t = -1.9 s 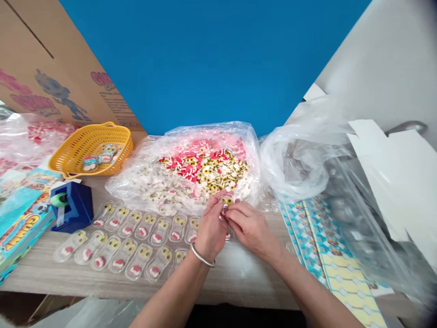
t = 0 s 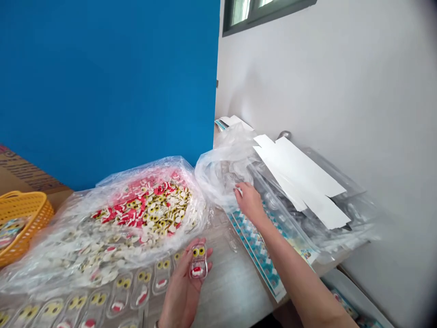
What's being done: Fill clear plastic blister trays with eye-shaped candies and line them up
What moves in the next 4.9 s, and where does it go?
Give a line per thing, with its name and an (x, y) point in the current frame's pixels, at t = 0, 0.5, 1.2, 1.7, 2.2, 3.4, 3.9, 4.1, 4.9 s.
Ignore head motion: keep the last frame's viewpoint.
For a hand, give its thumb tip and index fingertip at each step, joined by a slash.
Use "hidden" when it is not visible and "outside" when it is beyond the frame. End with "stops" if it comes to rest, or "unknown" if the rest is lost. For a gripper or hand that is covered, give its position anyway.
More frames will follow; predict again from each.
clear blister tray with eye and mouth candies: (198, 261) (196, 250) (198, 263) (205, 278) (212, 244) (222, 249) (210, 248) stops
clear plastic blister lid: hidden (237, 180) (199, 260) (205, 275) (212, 244) hidden hidden hidden hidden
left hand: (194, 250)/(198, 241) (193, 240)/(196, 233) (200, 254)/(201, 243) (204, 279)/(196, 255) (202, 283)/(205, 265) (222, 265)/(225, 256) (213, 261)/(213, 253) (207, 261)/(207, 253) (205, 255)/(207, 246)
right hand: (236, 192)/(235, 189) (238, 180)/(237, 181) (213, 281)/(199, 279) (209, 275)/(211, 271) (218, 244)/(217, 233) (239, 254)/(242, 251) (224, 255)/(223, 246) (216, 256)/(215, 243) (216, 253)/(215, 245)

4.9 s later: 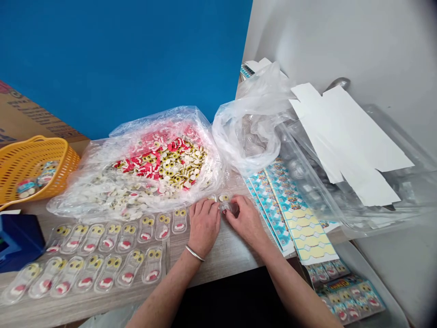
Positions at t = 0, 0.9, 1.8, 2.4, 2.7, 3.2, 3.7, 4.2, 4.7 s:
clear plastic blister tray: hidden hidden hidden hidden hidden (254, 210) (251, 216) (226, 232) (173, 217)
left hand: (218, 210)/(221, 204) (222, 202)/(223, 202) (220, 201)/(220, 200) (219, 201)/(220, 205) (218, 199)/(219, 199) (213, 204)/(215, 203) (221, 219)/(222, 220) (227, 228)/(231, 221) (173, 206)/(178, 201)
right hand: (230, 210)/(229, 204) (233, 208)/(233, 201) (232, 209)/(233, 202) (232, 208)/(233, 202) (232, 209)/(233, 202) (222, 215)/(224, 210) (249, 218)/(253, 216) (225, 253)/(219, 247) (199, 171)/(193, 170)

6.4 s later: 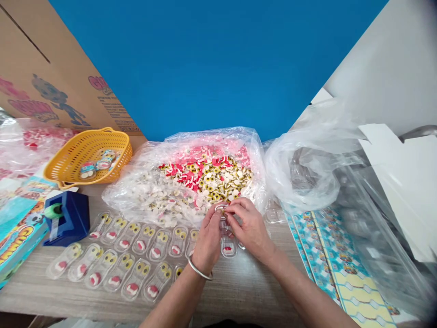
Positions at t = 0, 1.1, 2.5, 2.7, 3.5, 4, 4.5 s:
clear plastic blister tray: hidden (224, 222) outside outside (147, 324) (148, 314) (147, 305)
clear blister tray with eye and mouth candies: (178, 272) hidden (180, 284) (180, 285) (184, 280) (177, 282) (179, 278)
yellow eye-shaped candy: (224, 212) (224, 213) (135, 318) (140, 315) (149, 308) (150, 299) (149, 292)
red and white mouth-shaped candy: hidden (226, 228) outside hidden hidden hidden hidden
right hand: (230, 213)/(225, 213) (232, 227)/(231, 233) (175, 308)/(183, 295) (171, 312)/(183, 295) (180, 289)/(184, 286) (175, 300)/(173, 292) (177, 299)/(176, 285)

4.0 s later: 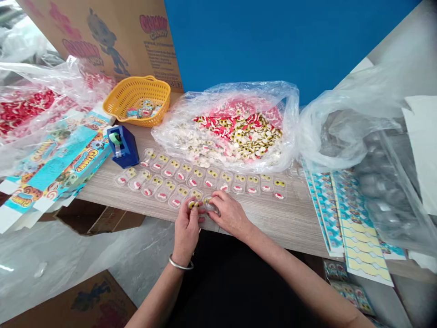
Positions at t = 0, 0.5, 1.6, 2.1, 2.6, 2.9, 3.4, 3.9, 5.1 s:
clear plastic blister tray: (195, 210) (196, 203) (171, 205) (167, 204) (222, 182) (294, 171) (299, 164) (298, 169) (303, 191)
clear blister tray with eye and mouth candies: (210, 203) (212, 201) (192, 203) (189, 204) (222, 200) stops
clear plastic blister lid: hidden hidden hidden hidden hidden hidden hidden (334, 145) (304, 193)
yellow eye-shaped candy: (195, 204) (195, 198) (169, 200) (165, 199) (220, 176) (294, 166) (299, 160) (298, 164) (303, 184)
red and white mouth-shaped candy: hidden hidden hidden hidden (229, 188) (301, 175) (306, 165) (305, 171) hidden
left hand: (199, 205)/(197, 198) (199, 200)/(197, 193) (171, 200)/(169, 195) (170, 199)/(168, 195) (226, 176)/(217, 175) (296, 171)/(281, 171) (302, 162)/(286, 165) (299, 167)/(287, 169) (303, 192)/(300, 189)
right hand: (211, 211)/(209, 206) (211, 212)/(210, 203) (194, 214)/(192, 200) (191, 217)/(189, 203) (277, 175)/(274, 169) (345, 149)/(344, 146) (344, 149)/(336, 151) (326, 152)/(323, 145) (291, 211)/(292, 203)

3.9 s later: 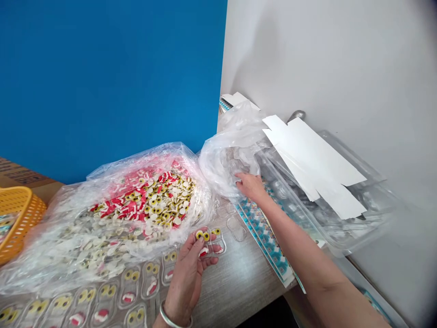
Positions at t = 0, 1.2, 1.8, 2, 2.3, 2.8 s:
clear plastic blister tray: (203, 243) (206, 288) outside outside outside outside
clear plastic blister lid: (238, 178) (207, 289) outside outside outside outside
yellow eye-shaped candy: (202, 236) (204, 274) outside outside (153, 321) outside
red and white mouth-shaped candy: (203, 251) hidden hidden hidden hidden outside
left hand: (207, 235)/(207, 230) (216, 271)/(217, 260) outside/(177, 312) outside outside (215, 304)/(219, 292)
right hand: (239, 182)/(235, 175) (215, 302)/(211, 295) (195, 317)/(192, 306) (176, 314)/(169, 305) (184, 305)/(180, 301) (238, 239)/(242, 238)

